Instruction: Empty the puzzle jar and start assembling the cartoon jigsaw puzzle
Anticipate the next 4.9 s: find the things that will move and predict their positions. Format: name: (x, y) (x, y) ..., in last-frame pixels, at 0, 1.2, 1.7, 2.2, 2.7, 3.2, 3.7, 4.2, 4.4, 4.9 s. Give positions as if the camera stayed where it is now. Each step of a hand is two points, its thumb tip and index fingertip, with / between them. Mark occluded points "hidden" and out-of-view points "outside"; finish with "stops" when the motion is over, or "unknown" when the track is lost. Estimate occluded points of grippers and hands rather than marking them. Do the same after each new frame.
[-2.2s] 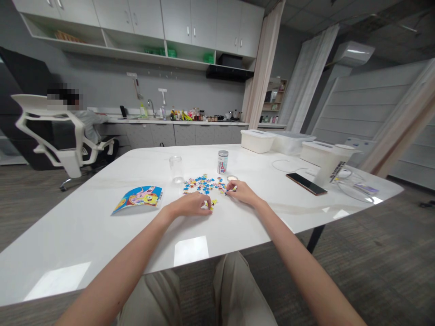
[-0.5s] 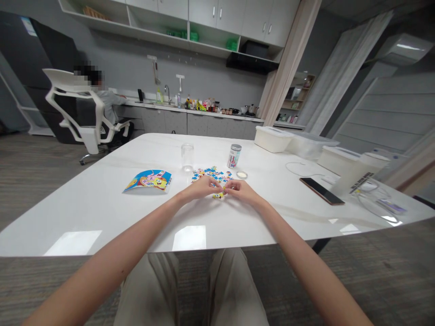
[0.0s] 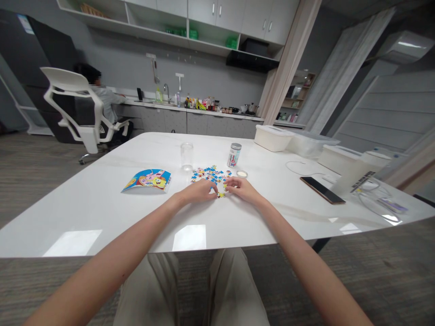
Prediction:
small yellow puzzle piece: (225, 186) (222, 196) (222, 199) (220, 202) (220, 202) (224, 202) (226, 201) (227, 198) (231, 194) (234, 191)
left hand: (217, 196)/(218, 195) (215, 196)/(217, 197) (214, 196)/(216, 196) (214, 196)/(216, 196) (214, 196)/(216, 197) (212, 196)/(214, 196) (209, 195)/(211, 195) (209, 195)/(211, 196) (209, 195)/(211, 195) (206, 194)/(206, 195)
right hand: (225, 189)/(224, 185) (222, 195)/(223, 194) (222, 197)/(222, 197) (222, 199)/(220, 200) (221, 206)/(221, 203) (224, 203)/(225, 200) (226, 204)/(227, 200) (228, 201)/(230, 198) (231, 197)/(233, 195) (238, 193)/(233, 191)

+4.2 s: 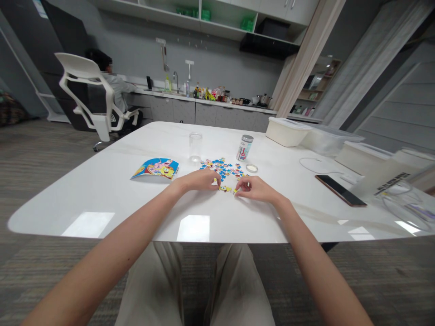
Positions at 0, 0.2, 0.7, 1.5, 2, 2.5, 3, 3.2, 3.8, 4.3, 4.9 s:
small yellow puzzle piece: (235, 192) (239, 188) (242, 185) hidden hidden hidden hidden hidden hidden hidden hidden
left hand: (216, 188)/(219, 188) (217, 188)/(219, 187) (213, 187)/(214, 187) (215, 187)/(217, 186) (217, 186)/(217, 188) (222, 191)/(221, 187) (211, 190)/(215, 186) (214, 190)/(216, 188) (210, 185)/(212, 182) stops
right hand: (236, 195)/(237, 192) (240, 191)/(241, 189) (247, 188)/(241, 185) (243, 187)/(243, 188) (248, 184)/(246, 184) (242, 186)/(241, 187) (243, 187)/(240, 189) (242, 187)/(239, 189) (250, 182)/(248, 182) (252, 182)/(250, 182) (251, 181)/(247, 180)

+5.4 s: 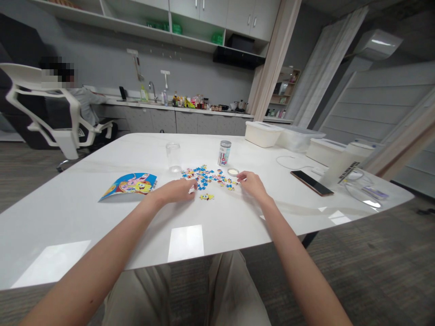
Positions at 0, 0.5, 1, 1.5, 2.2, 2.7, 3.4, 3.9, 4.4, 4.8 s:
small yellow puzzle piece: (231, 187) (231, 189) (225, 195) (215, 201) stops
left hand: (191, 194)/(195, 189) (192, 194)/(195, 189) (198, 194)/(202, 192) (206, 199)/(211, 198) stops
right hand: (241, 182)/(236, 179) (234, 191)/(233, 192) (227, 198)/(226, 196) (218, 202)/(216, 200) stops

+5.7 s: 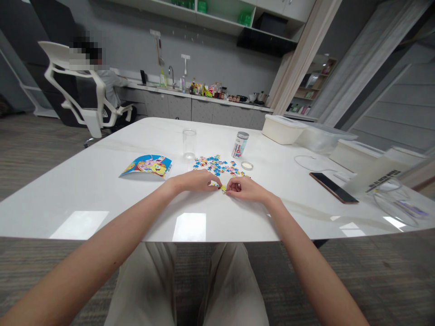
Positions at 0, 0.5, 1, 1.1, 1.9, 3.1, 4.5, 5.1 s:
small yellow puzzle piece: (224, 190) (224, 190) (225, 190) (225, 190) (224, 189) (232, 180) stops
left hand: (216, 189)/(221, 187) (216, 189)/(220, 187) (216, 189)/(219, 188) (216, 189)/(220, 188) (216, 190)/(221, 188) (216, 189)/(219, 185) (211, 193)/(212, 185) (214, 193)/(212, 188)
right hand: (228, 194)/(228, 193) (227, 194)/(228, 192) (227, 193)/(227, 193) (227, 193)/(228, 193) (227, 193)/(228, 191) (235, 178)/(231, 181) (253, 178)/(250, 177) (248, 178)/(246, 177)

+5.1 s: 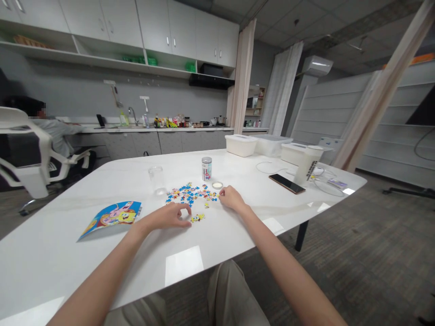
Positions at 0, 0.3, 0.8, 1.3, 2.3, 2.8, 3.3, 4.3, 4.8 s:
small yellow puzzle piece: hidden hidden (213, 198) (207, 204) (205, 218) (206, 217) (203, 219) (197, 219) (198, 219)
left hand: (191, 224)/(189, 218) (191, 224)/(189, 217) (191, 224)/(189, 216) (192, 225)/(194, 215) (194, 225)/(200, 217) stops
right hand: (222, 197)/(220, 196) (221, 198)/(220, 199) (214, 198)/(211, 197) (207, 206)/(207, 201) (208, 220)/(207, 219) (207, 221)/(208, 217) (205, 221)/(203, 222) (199, 224)/(197, 226) (203, 221)/(201, 225)

